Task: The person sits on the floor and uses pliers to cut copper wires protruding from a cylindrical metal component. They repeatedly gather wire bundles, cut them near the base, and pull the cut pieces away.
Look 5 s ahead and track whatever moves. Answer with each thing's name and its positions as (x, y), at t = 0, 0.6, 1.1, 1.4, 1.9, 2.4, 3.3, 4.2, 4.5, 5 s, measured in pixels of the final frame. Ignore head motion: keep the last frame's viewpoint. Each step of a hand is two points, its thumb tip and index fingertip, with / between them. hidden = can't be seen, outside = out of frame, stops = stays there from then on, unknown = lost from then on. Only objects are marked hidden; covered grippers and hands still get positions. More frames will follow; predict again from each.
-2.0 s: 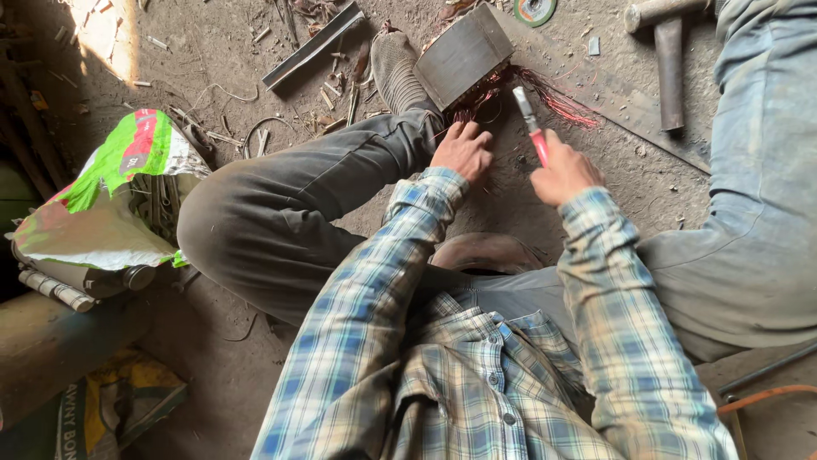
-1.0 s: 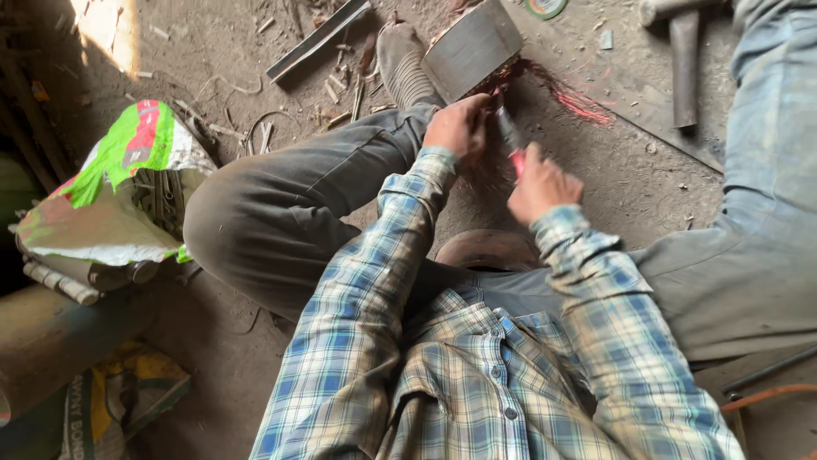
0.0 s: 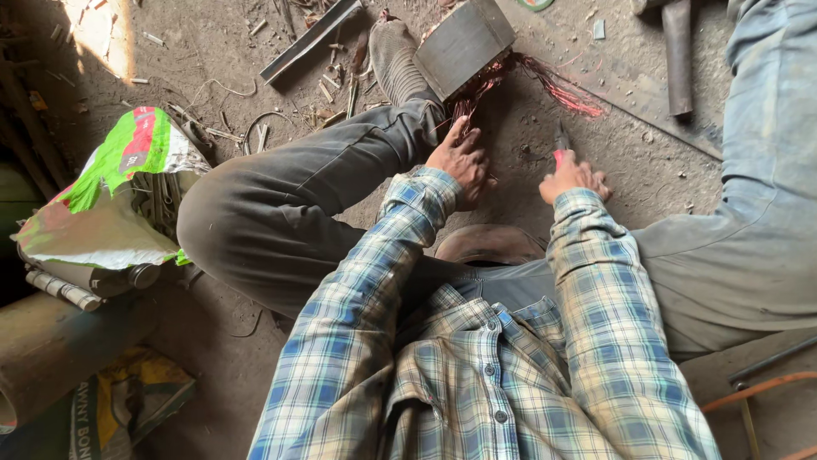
red-handled pliers: (562, 153) (548, 167) stops
cylindrical metal motor stator: (463, 45) (463, 45) (463, 45) (463, 45) (463, 45) (463, 45) (463, 45) (463, 45) (482, 80) (486, 81)
bundle of copper wires: (477, 95) (470, 97) (476, 96) (502, 77) (501, 100) (481, 101) (478, 138) (482, 131) (485, 151) (487, 152)
left hand: (491, 184)/(487, 160) (489, 211)/(483, 177) (493, 191)/(496, 163) (491, 93)/(476, 96) (493, 170)/(477, 148) (501, 208)/(486, 161) (462, 98)/(457, 81) (472, 158)/(470, 123) (475, 172)/(474, 145) (476, 179)/(475, 152)
right hand: (544, 172)/(565, 147) (478, 72)/(482, 82) (477, 91)/(479, 98) (491, 86)/(496, 87) (536, 81)/(523, 77) (461, 109)/(477, 98) (468, 105)/(455, 105) (473, 122)/(474, 123) (473, 141)/(481, 137) (479, 145)/(482, 140)

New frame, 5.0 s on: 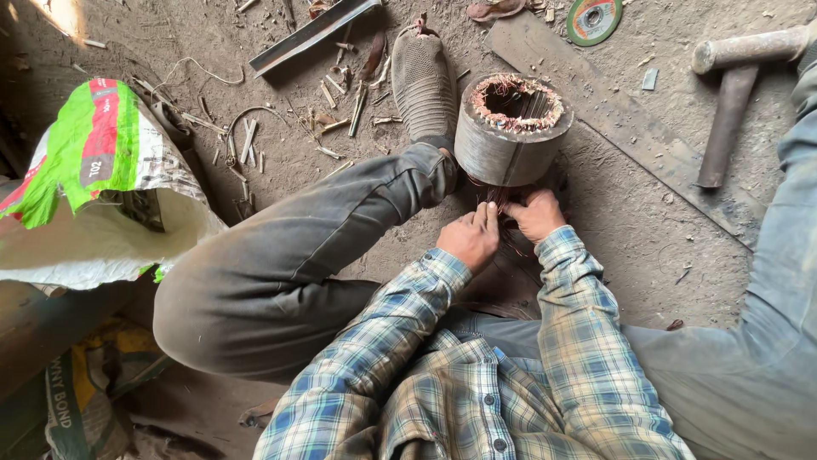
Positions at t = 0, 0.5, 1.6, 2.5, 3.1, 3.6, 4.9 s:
bundle of copper wires: (500, 204) (499, 202) (494, 190) (493, 195) (493, 186) (491, 194) (496, 187)
left hand: (483, 230)/(487, 201) (482, 230)/(487, 201) (482, 229)/(489, 209) (482, 186)/(476, 180) (482, 180)/(475, 174) (479, 189)/(471, 179) (492, 165)/(472, 154)
right hand: (494, 198)/(497, 190) (496, 199)/(498, 188) (518, 191)/(517, 184) (512, 220)/(507, 214) (497, 232)/(499, 184) (507, 227)/(497, 182) (502, 231)/(504, 187)

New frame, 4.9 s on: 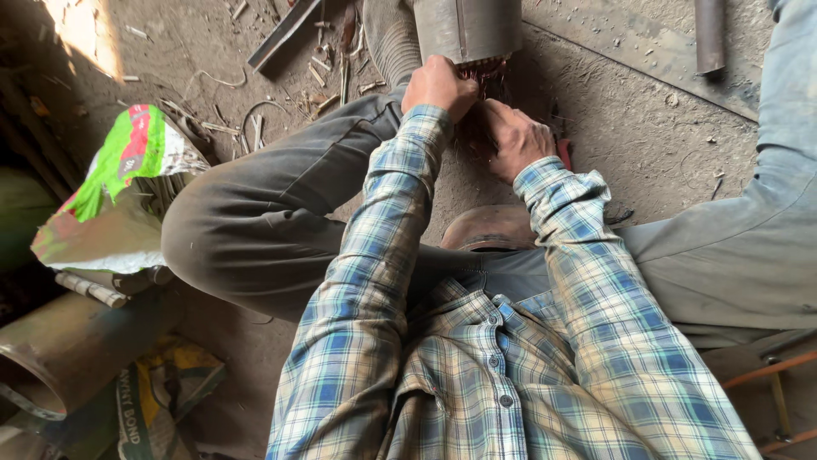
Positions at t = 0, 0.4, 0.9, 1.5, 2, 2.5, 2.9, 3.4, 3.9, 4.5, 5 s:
red-handled pliers: (562, 143) (562, 143) (562, 143) (562, 143) (562, 143) (562, 143) (550, 153) (555, 136) (645, 103) (584, 114) (525, 125)
bundle of copper wires: (480, 109) (470, 105) (467, 108) (463, 86) (485, 71) (477, 92) (500, 112) (499, 108) (507, 105) (477, 102) (479, 105)
left hand: (467, 79)/(448, 78) (457, 69)/(439, 68) (456, 103)/(453, 113) (473, 9)/outside (507, 27)/outside (506, 21)/outside (467, 10)/outside (450, 71)/(447, 72) (469, 125)/(460, 112) (488, 180)/(497, 127) (468, 170)/(488, 112)
right hand: (492, 148)/(483, 97) (472, 140)/(471, 94) (478, 99)/(475, 69) (471, 49)/(466, 76) (487, 77)/(495, 104) (495, 82)/(486, 98) (539, 143)/(578, 126) (535, 134)/(566, 126) (634, 112)/(627, 97) (577, 158)/(571, 112) (529, 169)/(530, 116)

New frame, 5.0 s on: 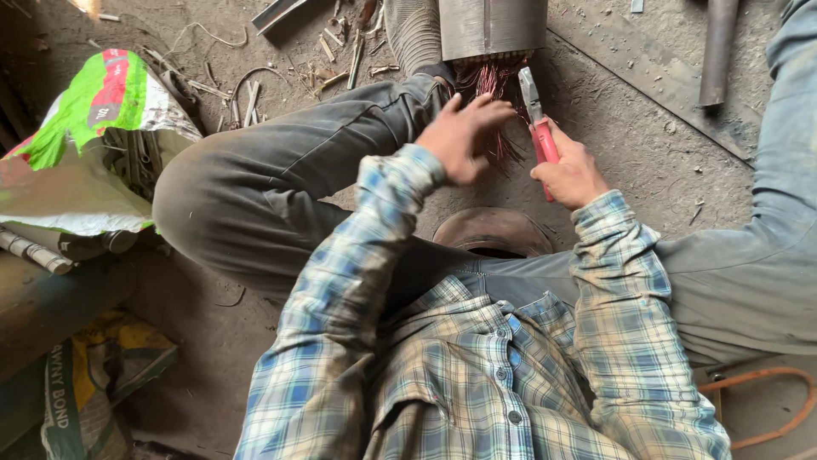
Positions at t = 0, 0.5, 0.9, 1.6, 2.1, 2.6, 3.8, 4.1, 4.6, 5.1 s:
red-handled pliers: (540, 128) (524, 119) (521, 114) (518, 114) (528, 166) (560, 231) (524, 115) (520, 111) (519, 110) (511, 116)
cylindrical metal motor stator: (493, 27) (493, 27) (493, 27) (493, 27) (499, 11) (489, 21) (489, 21) (489, 21) (496, 22) (495, 12)
bundle of copper wires: (493, 102) (496, 108) (500, 113) (501, 119) (505, 122) (495, 91) (505, 119) (507, 118) (505, 126) (500, 116)
left hand: (480, 164)/(508, 109) (491, 94)/(468, 86) (485, 92)/(476, 89) (483, 46)/(476, 23) (526, 27)/outside (522, 92)/(538, 85) (487, 83)/(481, 80) (488, 81)/(483, 83) (495, 48)/(486, 11) (500, 51)/outside
right hand: (538, 171)/(544, 119) (532, 161)/(541, 102) (532, 157)/(543, 98) (525, 157)/(550, 109) (530, 205)/(533, 162) (554, 268)/(558, 224) (538, 159)/(547, 101) (534, 156)/(536, 102) (528, 150)/(523, 119) (513, 156)/(514, 117)

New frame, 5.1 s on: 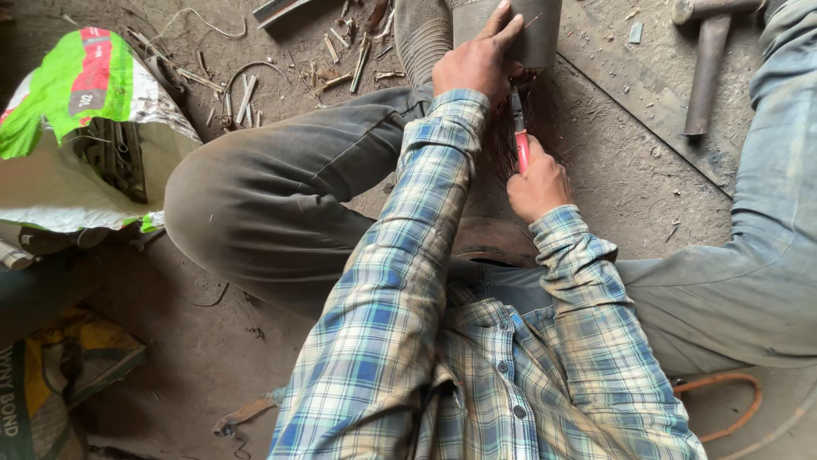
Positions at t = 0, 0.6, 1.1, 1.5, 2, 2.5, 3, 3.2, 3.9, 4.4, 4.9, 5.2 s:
red-handled pliers: (521, 135) (519, 136) (527, 143) (531, 144) (537, 143) (538, 139) (512, 149) (505, 149) (494, 147) (571, 130) (591, 140) (570, 140)
bundle of copper wires: (503, 130) (505, 129) (506, 116) (509, 121) (504, 124) (501, 123) (522, 112) (534, 109) (566, 107) (534, 147) stops
left hand: (513, 71)/(522, 15) (512, 68)/(511, 18) (485, 84)/(478, 79) (497, 106)/(489, 94) (493, 102)/(489, 92) (496, 96)/(489, 88) (549, 31)/outside (558, 18)/outside (569, 5)/outside outside (538, 107)/(551, 99) (557, 176)/(565, 168)
right hand: (521, 174)/(522, 135) (521, 175)/(521, 150) (538, 182)/(542, 134) (539, 181)/(546, 131) (540, 181)/(545, 130) (540, 177)/(549, 127) (519, 181)/(524, 137) (515, 178)/(517, 135) (504, 171)/(514, 144) (574, 195)/(576, 168) (615, 181)/(610, 152) (578, 185)/(559, 168)

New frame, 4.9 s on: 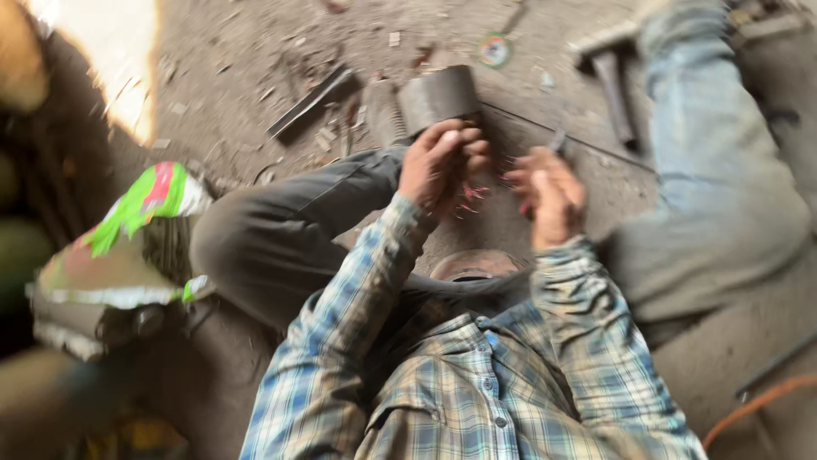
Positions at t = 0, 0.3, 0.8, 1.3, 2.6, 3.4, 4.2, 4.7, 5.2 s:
cylindrical metal motor stator: (439, 101) (439, 101) (439, 101) (439, 101) (447, 95) (442, 103) (442, 122) (442, 122) (453, 123)
bundle of copper wires: (466, 192) (466, 192) (466, 192) (466, 192) (466, 192) (466, 192) (454, 143) stops
left hand: (451, 130)/(459, 123) (488, 180)/(492, 172) (487, 188)/(489, 175) (496, 188)/(492, 155) (465, 133)/(459, 59) (415, 66)/(414, 80) (453, 145)/(444, 155) (446, 142)/(436, 153) (451, 126)/(439, 114)
right hand: (537, 174)/(530, 155) (514, 187)/(496, 178) (489, 198)/(488, 171) (506, 211)/(518, 166) (783, 234)/(813, 223) (512, 156)/(514, 147) (475, 145)/(482, 148) stops

